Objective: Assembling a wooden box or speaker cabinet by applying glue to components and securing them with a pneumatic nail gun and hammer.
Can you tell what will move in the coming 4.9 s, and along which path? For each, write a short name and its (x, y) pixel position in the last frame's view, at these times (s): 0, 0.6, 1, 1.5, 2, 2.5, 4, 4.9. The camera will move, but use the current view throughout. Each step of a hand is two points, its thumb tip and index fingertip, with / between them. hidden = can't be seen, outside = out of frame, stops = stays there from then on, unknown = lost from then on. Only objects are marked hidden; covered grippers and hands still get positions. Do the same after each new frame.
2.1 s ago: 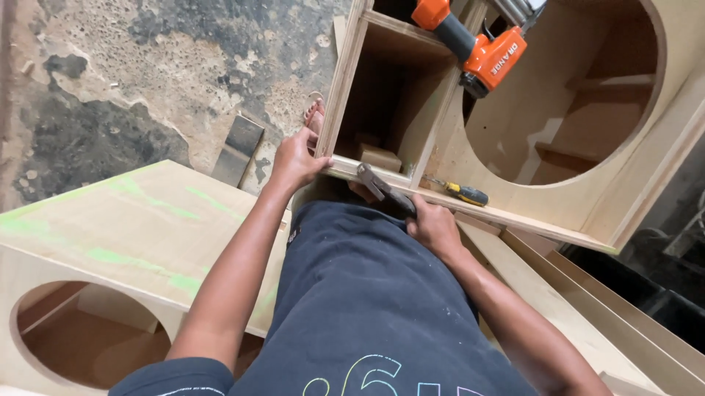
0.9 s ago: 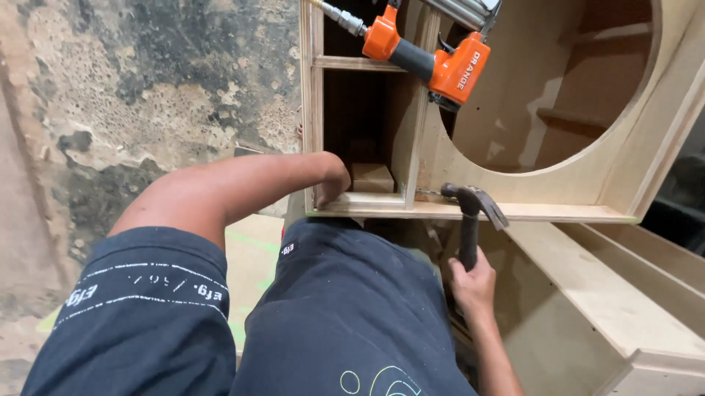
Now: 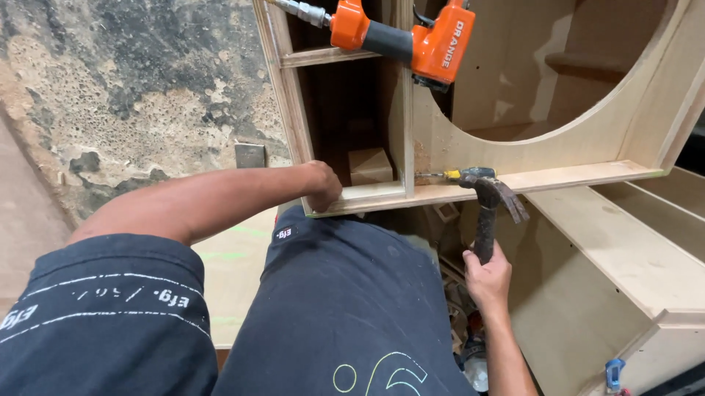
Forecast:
claw hammer: (486, 220) (495, 184) (460, 163) (454, 171) stops
left hand: (319, 206)/(321, 198) (320, 208)/(325, 200) (321, 211)/(329, 205) (344, 204)/(342, 205) (431, 203)/(397, 179) (396, 202)/(376, 182) (420, 229)/(394, 195) (419, 242)/(389, 196)
right hand: (468, 251)/(473, 252) (483, 218)/(488, 215) (468, 196)/(479, 173) (396, 130)/(395, 117) (471, 135)/(475, 121) (474, 141)/(484, 122) (481, 153)/(488, 136) (498, 172)/(507, 150)

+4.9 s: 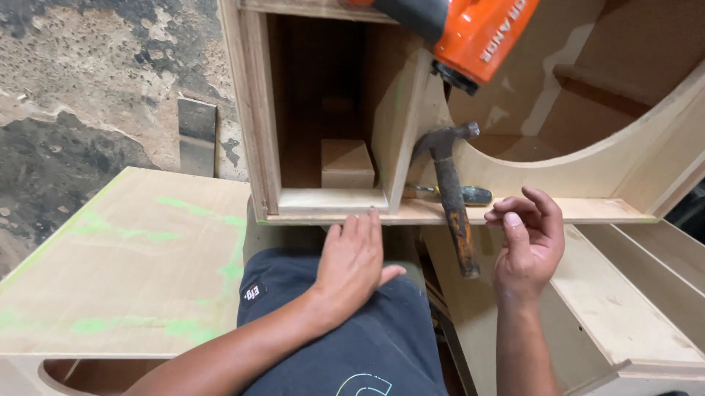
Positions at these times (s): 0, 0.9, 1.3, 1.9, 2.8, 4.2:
orange pneumatic nail gun: (457, 24) (457, 24) (457, 24) (457, 24) outside outside
left hand: (398, 276)/(370, 215) (341, 210)/(372, 211) (359, 224)/(397, 218) (313, 207)/(367, 204) (298, 242)/(288, 216) (143, 82)/(131, 68)
right hand: (513, 213)/(529, 189) (588, 306)/(608, 291) (585, 320)/(605, 306) (572, 305)/(608, 293) (454, 1)/(396, 15) outside

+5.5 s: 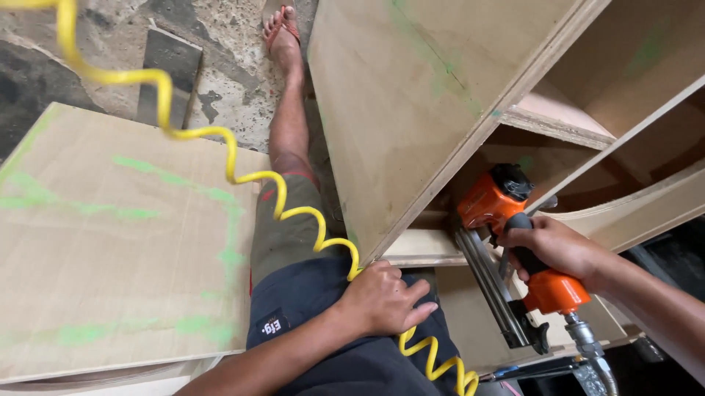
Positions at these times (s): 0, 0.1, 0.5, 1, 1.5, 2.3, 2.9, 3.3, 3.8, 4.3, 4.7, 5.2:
orange pneumatic nail gun: (512, 247) (513, 248) (514, 249) (526, 265) (535, 257) (487, 248) (469, 244) (474, 248) (463, 240) (462, 240) (449, 277) (449, 278)
left hand: (433, 306)/(414, 292) (434, 307)/(414, 292) (433, 309)/(412, 294) (426, 308)/(406, 296) (354, 261)/(347, 230) (378, 258)/(354, 219) (383, 258)/(363, 219) (384, 256)/(364, 218) (378, 260)/(366, 220) (378, 261)/(366, 219) (379, 264)/(363, 220) (368, 264)/(355, 219)
right hand: (503, 243)/(509, 253) (503, 243)/(509, 253) (506, 246)/(511, 257) (516, 259)/(519, 270) (527, 262)/(540, 272) (495, 261)/(509, 274) (474, 260)/(496, 268) (475, 264)/(503, 276) (469, 256)/(468, 261) (467, 252)/(462, 253) (464, 276)/(440, 273) (464, 279)/(442, 275)

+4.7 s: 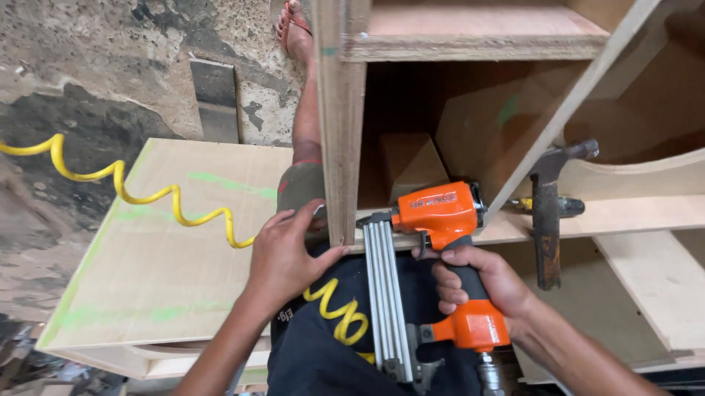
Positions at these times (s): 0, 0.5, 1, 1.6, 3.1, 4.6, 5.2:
orange pneumatic nail gun: (441, 259) (442, 260) (432, 277) (433, 283) (424, 259) (415, 252) (422, 241)
left hand: (347, 248)/(324, 202) (334, 249)/(318, 202) (347, 250)/(317, 214) (349, 243)/(314, 216) (345, 248)/(321, 201) outside outside
right hand: (445, 257)/(419, 255) (443, 260)/(419, 256) (435, 278)/(412, 273) (435, 286)/(408, 280) (427, 259)/(409, 255) (420, 253)/(416, 256) (428, 239)/(409, 231)

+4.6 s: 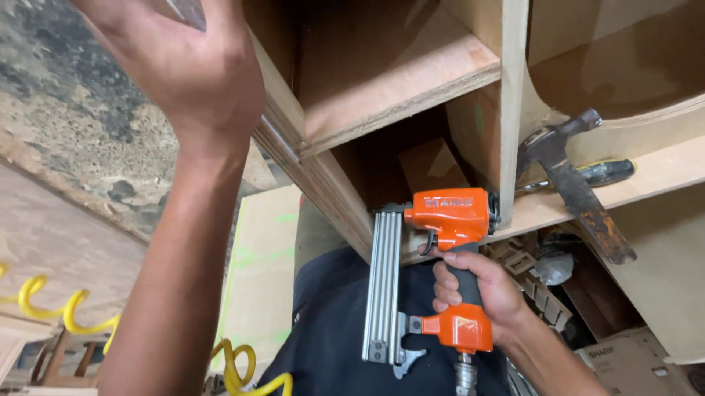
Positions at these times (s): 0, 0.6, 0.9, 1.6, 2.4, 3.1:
orange pneumatic nail gun: (443, 259) (441, 250) (439, 230) (467, 263) (617, 301) (684, 305)
right hand: (448, 259)/(445, 262) (445, 247)/(429, 243) (443, 231)/(420, 224) (475, 273)/(446, 248) (622, 310)/(599, 285) (702, 307)/(679, 279)

